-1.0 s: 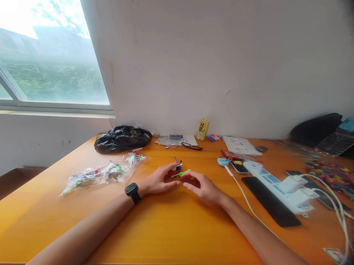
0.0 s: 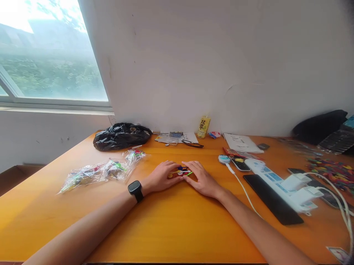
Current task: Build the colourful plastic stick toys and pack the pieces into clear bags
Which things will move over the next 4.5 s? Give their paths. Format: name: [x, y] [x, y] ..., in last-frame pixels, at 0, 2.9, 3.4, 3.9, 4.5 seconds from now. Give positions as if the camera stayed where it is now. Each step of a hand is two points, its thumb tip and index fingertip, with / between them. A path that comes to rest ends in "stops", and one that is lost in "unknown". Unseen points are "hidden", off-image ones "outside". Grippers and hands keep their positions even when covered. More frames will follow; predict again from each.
green plastic stick toy: [187, 175] [186, 183] stops
blue plastic stick toy: [180, 169] [185, 174] stops
black plastic stick toy: [185, 169] [191, 178] stops
clear plastic bag: hidden [175, 141] [173, 148] [167, 150] [179, 161]
left hand: [184, 178]/[185, 170] [171, 146]/[174, 143] [161, 160]/[165, 156] [158, 156]/[154, 157] [169, 165]/[164, 153]

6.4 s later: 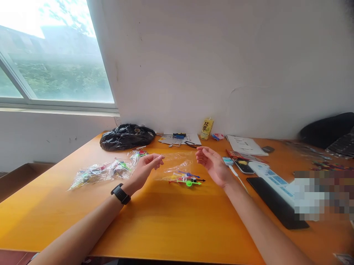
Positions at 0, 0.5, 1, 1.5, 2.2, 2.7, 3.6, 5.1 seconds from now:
clear plastic bag: [178, 167] [177, 172] [177, 173] [175, 169] [172, 165] [170, 162] [170, 153] [172, 170]
left hand: [162, 157]/[163, 164] [164, 159]/[164, 167] [164, 159]/[163, 168] [161, 156]/[165, 162] [159, 155]/[159, 156] [154, 152]/[155, 153] [150, 150]/[152, 145] [161, 162]/[165, 148]
right hand: [203, 150]/[199, 149] [203, 158]/[202, 149] [198, 153]/[196, 152] [189, 167]/[194, 168] [190, 167]/[190, 163] [189, 168]/[186, 165] [187, 167]/[178, 159] [168, 209]/[163, 170]

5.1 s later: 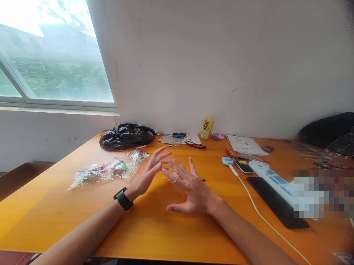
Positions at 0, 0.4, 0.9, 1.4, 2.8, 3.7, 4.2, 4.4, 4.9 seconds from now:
yellow plastic stick toy: [174, 177] [174, 177] [174, 177] [174, 177] [174, 177] [188, 156] [174, 165] [174, 166] [180, 164]
clear plastic bag: [172, 169] [172, 169] [173, 170] [171, 170] [155, 159] [157, 159] [163, 161] [165, 163] [167, 162]
left hand: [162, 162]/[166, 148] [164, 163]/[164, 147] [166, 167]/[161, 145] [166, 166]/[159, 145] [145, 147]/[151, 143] [151, 149]/[148, 145] [156, 152]/[156, 147] [157, 152]/[157, 149] [157, 151]/[161, 156]
right hand: [168, 209]/[163, 170] [168, 211]/[163, 171] [168, 208]/[164, 170] [168, 210]/[164, 170] [180, 179]/[182, 180] [198, 162]/[193, 160] [184, 174]/[175, 167] [181, 176]/[176, 163] [186, 167]/[182, 162]

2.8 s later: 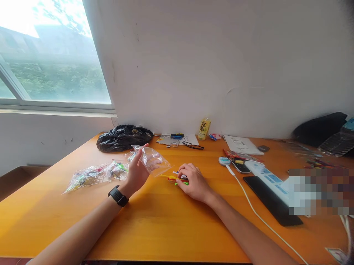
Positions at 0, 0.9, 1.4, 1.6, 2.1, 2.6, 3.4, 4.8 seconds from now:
yellow plastic stick toy: [171, 177] [185, 157] [172, 166] [172, 167] [178, 165] [182, 162] hidden hidden
clear plastic bag: [153, 160] [155, 160] [161, 162] [163, 163] [165, 163] [169, 163] [173, 163] [171, 170]
left hand: [143, 148]/[149, 144] [149, 151]/[146, 146] [154, 153]/[153, 148] [155, 153]/[155, 150] [155, 152]/[159, 157] [157, 156]/[162, 162] [160, 158]/[161, 163] [165, 183]/[170, 162]
right hand: [178, 179]/[180, 180] [195, 163]/[191, 161] [182, 175]/[172, 168] [179, 177]/[174, 164] [183, 168]/[180, 163] [188, 165]/[184, 158] [193, 160]/[192, 159] [186, 167]/[185, 167]

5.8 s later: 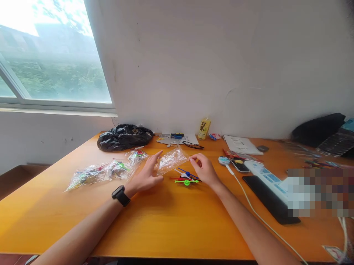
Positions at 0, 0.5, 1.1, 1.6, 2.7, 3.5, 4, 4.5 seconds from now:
yellow plastic stick toy: hidden hidden hidden hidden hidden [157, 164] [159, 168] [162, 174]
blue plastic stick toy: [188, 174] [195, 165] [195, 154] [181, 163] [168, 171] [161, 162] [164, 168] [168, 173]
white plastic stick toy: [184, 175] [184, 175] [184, 175] [184, 175] [184, 175] [184, 173] [192, 162] [189, 150]
clear plastic bag: [172, 160] [174, 161] [175, 164] [172, 164] [165, 171] [162, 160] [168, 167] [172, 174]
left hand: [164, 175]/[163, 151] [165, 176]/[165, 152] [169, 177]/[168, 155] [169, 174]/[167, 155] [161, 175]/[174, 168] [166, 166]/[163, 164] [171, 170]/[169, 164] [176, 178]/[175, 170]
right hand: [190, 159]/[189, 161] [192, 161]/[193, 163] [201, 150]/[201, 149] [192, 157]/[187, 160] [177, 162]/[182, 157] [182, 172]/[184, 171] [191, 160]/[189, 152] [196, 145]/[195, 142]

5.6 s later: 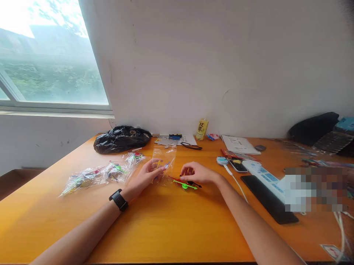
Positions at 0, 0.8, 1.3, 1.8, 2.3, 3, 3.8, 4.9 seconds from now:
blue plastic stick toy: [164, 169] [165, 174] [164, 176] [165, 177] [165, 181] [162, 183] [166, 183] [155, 208]
white plastic stick toy: [166, 166] [168, 172] [169, 175] [169, 175] hidden hidden hidden [164, 210]
red plastic stick toy: [183, 181] [189, 168] [190, 173] [192, 165] [187, 151] [173, 172] [173, 176] [166, 197]
clear plastic bag: [164, 165] [167, 172] [167, 173] [168, 174] [169, 180] [167, 181] [167, 175] [158, 202]
left hand: [167, 167]/[165, 162] [168, 169]/[167, 165] [170, 170]/[168, 168] [171, 170]/[169, 168] [172, 172]/[171, 170] [171, 168]/[172, 171] [171, 169]/[168, 161] [165, 169]/[163, 177]
right hand: [181, 180]/[182, 178] [187, 169]/[188, 169] [188, 172]/[189, 171] [190, 160]/[191, 162] [194, 148]/[197, 146] [179, 162]/[180, 163] [180, 163]/[179, 160] [176, 167]/[177, 171]

